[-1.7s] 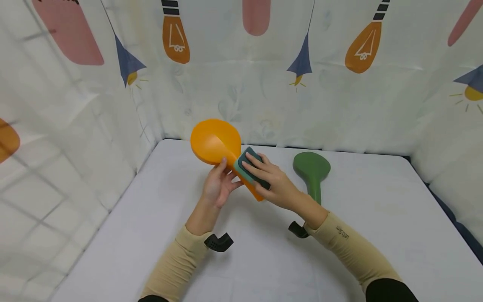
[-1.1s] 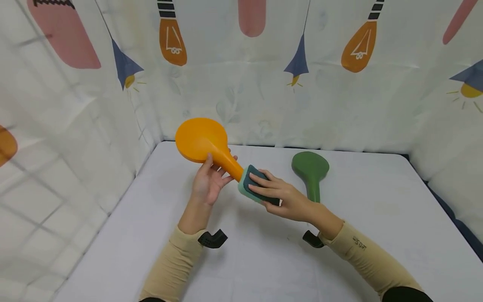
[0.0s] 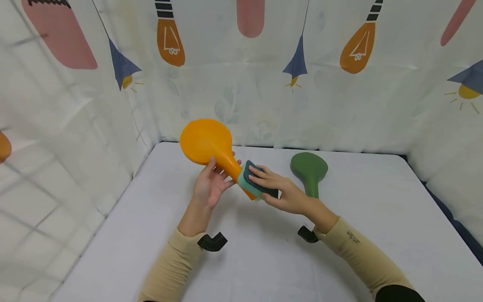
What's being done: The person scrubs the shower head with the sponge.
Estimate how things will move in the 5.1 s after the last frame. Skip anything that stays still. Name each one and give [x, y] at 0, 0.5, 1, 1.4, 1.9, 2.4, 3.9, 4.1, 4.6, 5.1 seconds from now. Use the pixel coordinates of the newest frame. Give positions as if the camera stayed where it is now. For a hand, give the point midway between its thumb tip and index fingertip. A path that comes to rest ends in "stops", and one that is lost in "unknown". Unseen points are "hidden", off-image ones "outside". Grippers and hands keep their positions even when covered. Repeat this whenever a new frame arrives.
orange shower head: [216, 151] [219, 152] [219, 152] [216, 150] [208, 151] [204, 152] [206, 163] [205, 164] [202, 167] [200, 171]
teal scrub sponge: [257, 180] [251, 176] [257, 180] [247, 177] [260, 183] [276, 172] [346, 158] [348, 160] [353, 163] [355, 163]
left hand: [210, 152] [214, 155] [212, 155] [209, 153] [208, 153] [205, 155] [197, 165] [196, 167] [191, 171] [190, 173]
right hand: [248, 187] [241, 186] [245, 190] [237, 191] [249, 196] [265, 182] [334, 161] [338, 162] [342, 164] [344, 164]

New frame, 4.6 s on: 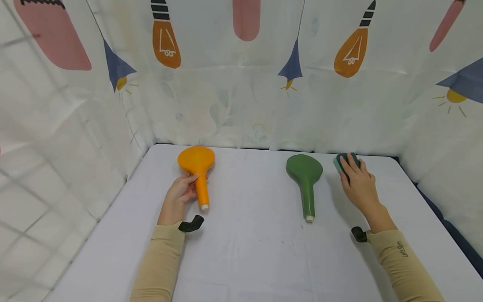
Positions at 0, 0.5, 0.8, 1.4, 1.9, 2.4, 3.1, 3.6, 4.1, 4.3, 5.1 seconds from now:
green shower head: [306, 179] [306, 179] [306, 179] [306, 179] [306, 179] [306, 179] [306, 179] [306, 179] [302, 174] [301, 174] [285, 166]
teal scrub sponge: [346, 164] [348, 165] [348, 166] [348, 165] [349, 163] [353, 160] [353, 162] [347, 161] [343, 161] [343, 161] [319, 156]
left hand: [187, 173] [185, 175] [184, 176] [174, 178] [171, 177] [193, 158] [280, 180] [296, 187] [299, 185] [295, 184] [270, 181]
right hand: [336, 165] [338, 166] [338, 166] [338, 166] [339, 164] [342, 162] [342, 162] [336, 161] [332, 162] [332, 161] [310, 158]

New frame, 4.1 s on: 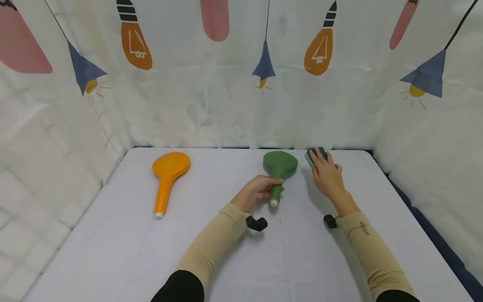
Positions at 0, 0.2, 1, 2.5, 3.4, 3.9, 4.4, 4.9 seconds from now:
green shower head: [278, 171] [277, 171] [261, 164] [243, 168] stops
teal scrub sponge: [316, 157] [316, 156] [293, 153] [250, 153] [247, 152] [264, 147] [246, 149] [263, 146]
left hand: [276, 182] [272, 181] [247, 180] [230, 182] [228, 177] [228, 180] stops
right hand: [306, 158] [306, 157] [285, 155] [240, 162] [236, 160] [254, 151] [235, 158] [252, 149]

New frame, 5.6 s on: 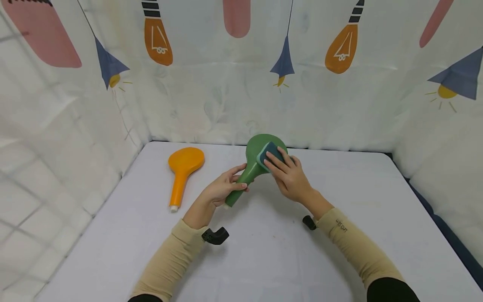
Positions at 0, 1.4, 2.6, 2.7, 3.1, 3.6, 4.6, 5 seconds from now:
green shower head: [255, 164] [263, 165] [255, 163] [254, 166] [257, 168] [263, 169] [271, 167] [264, 169]
teal scrub sponge: [271, 157] [285, 140] [275, 153] [267, 160] [262, 149] [275, 141] [253, 153] [271, 133]
left hand: [239, 176] [243, 180] [241, 176] [242, 177] [244, 178] stops
right hand: [261, 167] [275, 143] [263, 162] [254, 170] [251, 158] [262, 147] [240, 164] [251, 142]

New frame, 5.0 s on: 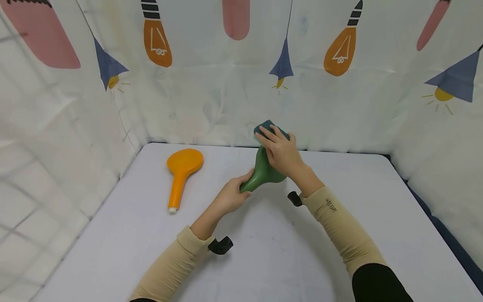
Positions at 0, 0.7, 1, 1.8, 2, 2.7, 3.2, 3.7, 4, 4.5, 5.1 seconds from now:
green shower head: [263, 170] [261, 170] [266, 168] [265, 169] [262, 168] [267, 169] [264, 164] [255, 160] [249, 161] [245, 162] [258, 159]
teal scrub sponge: [270, 134] [262, 136] [273, 131] [273, 134] [256, 152] [280, 137] [289, 142] [284, 146] [273, 145] [259, 155] [282, 137]
left hand: [245, 181] [245, 179] [246, 181] [244, 180] [244, 182] [245, 183] [243, 179] [239, 174] [236, 173] [236, 172] [243, 174]
right hand: [251, 143] [246, 148] [265, 132] [259, 142] [243, 163] [275, 135] [287, 135] [281, 141] [266, 153] [249, 168] [274, 142]

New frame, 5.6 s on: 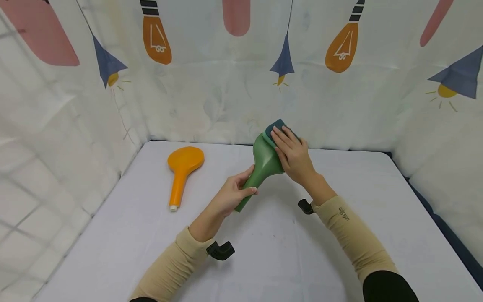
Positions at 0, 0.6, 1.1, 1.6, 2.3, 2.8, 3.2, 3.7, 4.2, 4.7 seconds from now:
green shower head: [265, 163] [267, 167] [269, 168] [263, 168] [269, 171] [255, 164] [255, 167] [259, 165] [259, 167] [266, 173]
teal scrub sponge: [278, 134] [263, 146] [283, 141] [263, 160] [282, 139] [275, 155] [261, 154] [271, 147] [267, 148] [280, 141]
right hand: [266, 142] [251, 157] [275, 147] [250, 171] [274, 141] [264, 164] [249, 164] [257, 157] [256, 157] [270, 145]

